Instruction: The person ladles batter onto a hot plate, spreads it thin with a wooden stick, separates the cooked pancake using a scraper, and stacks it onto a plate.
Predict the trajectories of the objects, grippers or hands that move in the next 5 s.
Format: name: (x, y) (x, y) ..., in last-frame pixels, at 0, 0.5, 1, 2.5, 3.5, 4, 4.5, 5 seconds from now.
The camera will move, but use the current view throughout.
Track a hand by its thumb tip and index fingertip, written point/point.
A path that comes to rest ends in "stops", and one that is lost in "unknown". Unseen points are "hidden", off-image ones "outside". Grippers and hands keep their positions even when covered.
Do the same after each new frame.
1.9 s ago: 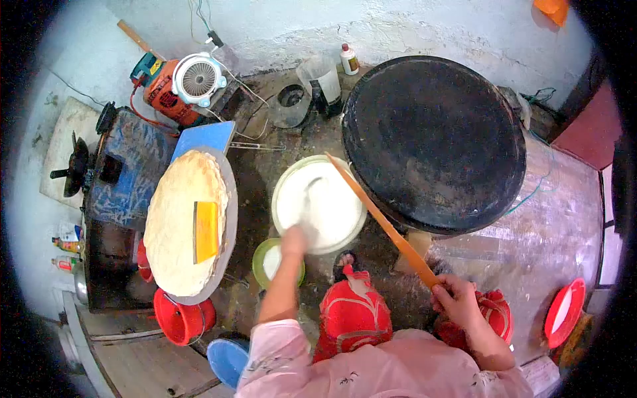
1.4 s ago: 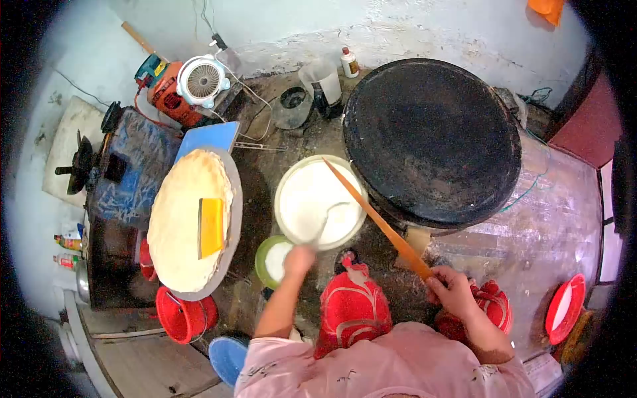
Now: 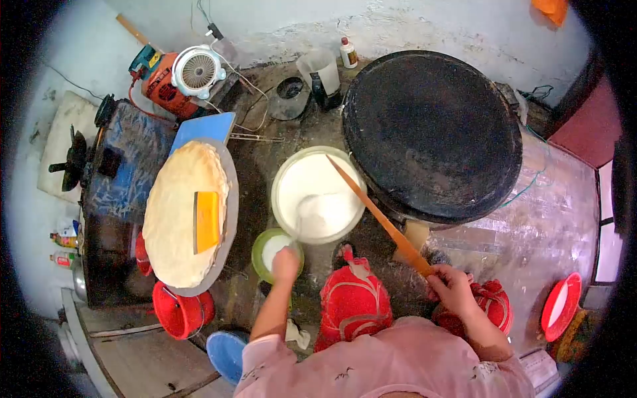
metal ladle: (302, 222) (312, 213) (298, 220) (300, 243) (341, 107) (361, 133) (367, 131) (361, 76)
long wooden spreading stick: (384, 221) (390, 211) (384, 216) (404, 207) (439, 148) (420, 148) (422, 145) (412, 149)
left hand: (296, 247)/(292, 253) (300, 247)/(295, 250) (296, 255)/(294, 258) (295, 258)/(307, 261) (344, 134)/(352, 133) (369, 156)/(373, 157) (374, 154)/(377, 155) (354, 92)/(372, 90)
right hand: (430, 280)/(429, 273) (433, 276)/(432, 270) (429, 277)/(426, 271) (462, 266)/(451, 266) (480, 210)/(480, 188) (457, 185)/(451, 167) (457, 180)/(451, 165) (452, 183)/(441, 164)

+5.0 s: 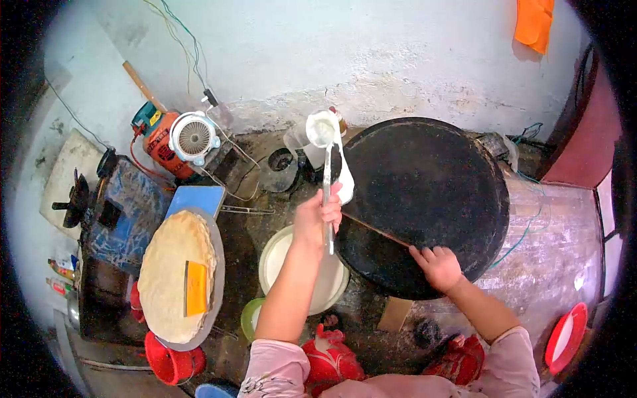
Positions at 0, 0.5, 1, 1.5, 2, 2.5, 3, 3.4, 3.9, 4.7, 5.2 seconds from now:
metal ladle: (327, 171) (297, 186) (283, 296) (294, 297) (295, 294) (294, 295) (294, 294) (292, 294) (288, 297) (293, 298) (294, 300)
long wooden spreading stick: (384, 235) (374, 197) (373, 204) (394, 178) (385, 177) (423, 164) (415, 165) (445, 165) (472, 177) (468, 172) (488, 176)
left hand: (320, 188)/(338, 185) (292, 221)/(306, 202) (279, 314)/(289, 304) (287, 315)/(295, 308) (288, 314)/(297, 307) (287, 314)/(295, 309) (288, 313)/(287, 317) (287, 315)/(283, 321) (283, 311)/(288, 316) (284, 320)/(282, 326) (289, 325)/(296, 325)
right hand: (426, 264)/(414, 248) (412, 234)/(404, 221) (413, 232)/(407, 221) (412, 211)/(409, 198) (414, 211)/(408, 195) (436, 201)/(436, 186) (428, 202)/(431, 183) (452, 210)/(457, 190) (474, 215)/(483, 201) (480, 191)/(475, 187) (495, 207)/(494, 202)

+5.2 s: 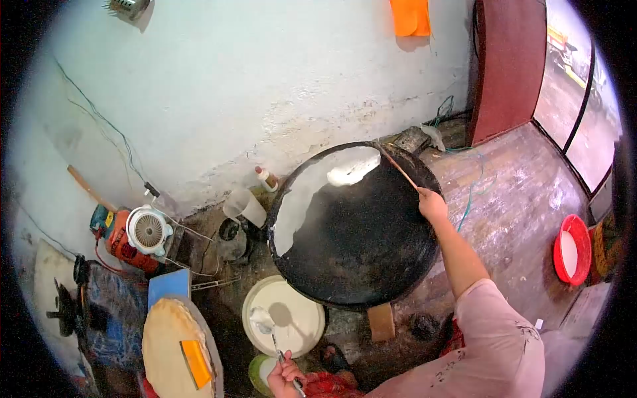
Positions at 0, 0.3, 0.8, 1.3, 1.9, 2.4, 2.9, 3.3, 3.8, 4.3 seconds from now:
metal ladle: (274, 340) (271, 343) (268, 344) (267, 348) (265, 355) (262, 364) (260, 365) (259, 367) (263, 368) (267, 368)
long wooden spreading stick: (402, 172) (372, 185) (354, 218) (360, 212) (352, 259) (345, 305) (296, 291) (313, 304) (321, 315) (345, 300)
left hand: (280, 362)/(284, 360) (276, 362)/(284, 354) (273, 364)/(283, 358) (273, 367)/(284, 360) (269, 372)/(280, 366) (267, 382)/(278, 375) (265, 385)/(278, 379) stops
right hand: (419, 195)/(418, 190) (388, 203)/(386, 198) (378, 229)/(374, 223) (387, 232)/(383, 226) (380, 264)/(376, 256) (381, 340)/(376, 320) (312, 326)/(310, 302) (322, 338)/(324, 312) (334, 347)/(331, 325) (360, 339)/(359, 315)

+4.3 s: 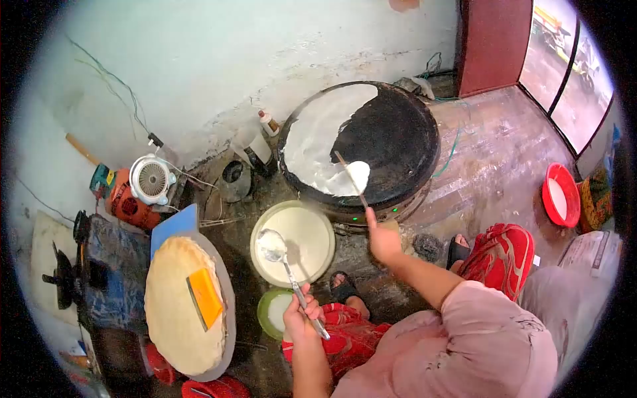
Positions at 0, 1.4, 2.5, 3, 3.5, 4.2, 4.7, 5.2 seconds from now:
metal ladle: (289, 272) (305, 253) (315, 225) (306, 232) (309, 221) (310, 217) (306, 230) (305, 239)
long wooden spreading stick: (360, 194) (421, 155) (433, 113) (413, 97) (416, 99) (415, 99) (390, 114) (384, 118)
left hand: (292, 294)/(305, 286) (306, 275)/(320, 266) (316, 244)/(328, 237) (305, 250)/(316, 243) (313, 244)/(320, 236) (317, 243)/(323, 234) (310, 254)/(323, 246) (309, 262)/(321, 252)
right hand: (377, 236)/(375, 208) (440, 183)/(437, 169) (456, 123)/(446, 116) (433, 108)/(423, 100) (432, 101)/(423, 94) (430, 106)/(428, 105) (413, 121)/(409, 122) (402, 131)/(400, 130)

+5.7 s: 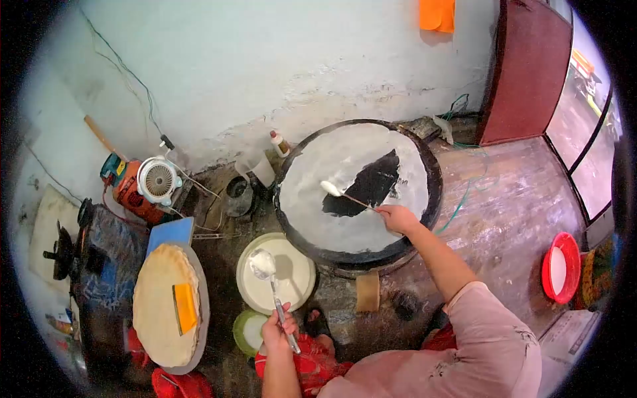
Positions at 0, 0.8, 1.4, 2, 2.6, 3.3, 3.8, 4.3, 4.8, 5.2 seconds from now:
long wooden spreading stick: (362, 204) (368, 213) (404, 189) (419, 192) (408, 201) (381, 228) (366, 250) (407, 218) (428, 221) (428, 224)
right hand: (383, 213)/(378, 210) (391, 242)/(386, 226) (421, 213)/(417, 202) (429, 210)/(426, 200) (423, 210)/(421, 205) (396, 239)/(393, 234) (390, 271)/(380, 257) (429, 250)/(423, 237) (440, 253)/(442, 240) (446, 236)/(441, 234)

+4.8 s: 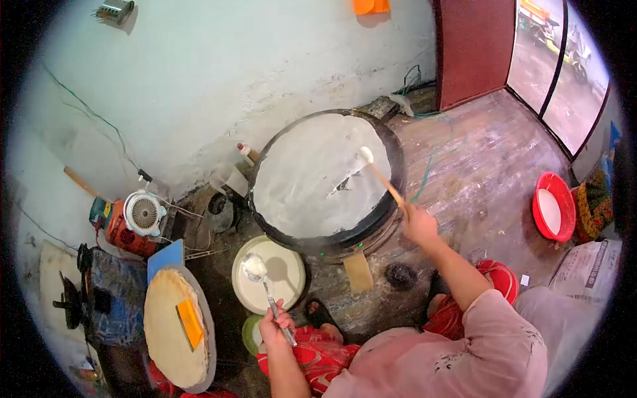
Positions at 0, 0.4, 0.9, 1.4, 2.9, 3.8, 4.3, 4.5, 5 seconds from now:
metal ladle: (268, 290) (267, 289) (270, 283) (310, 258) (267, 310) (262, 303) stops
long wooden spreading stick: (390, 188) (393, 191) (396, 189) (359, 229) (322, 272) (349, 184) (345, 177) (337, 175) (355, 176)
left hand: (267, 306)/(279, 300) (267, 307)/(280, 300) (272, 307)/(285, 302) (313, 279)/(322, 279) (257, 311)/(266, 311) (281, 264)/(290, 259) (278, 261)/(287, 256) (280, 261)/(289, 255) (283, 261)/(292, 256)
right hand: (410, 215)/(409, 203) (413, 199)/(409, 198) (414, 218)/(411, 214) (382, 248)/(379, 240) (362, 297)/(353, 278) (368, 212)/(368, 196) (359, 189)/(354, 182) (356, 197)/(352, 188) (375, 190)/(372, 181)

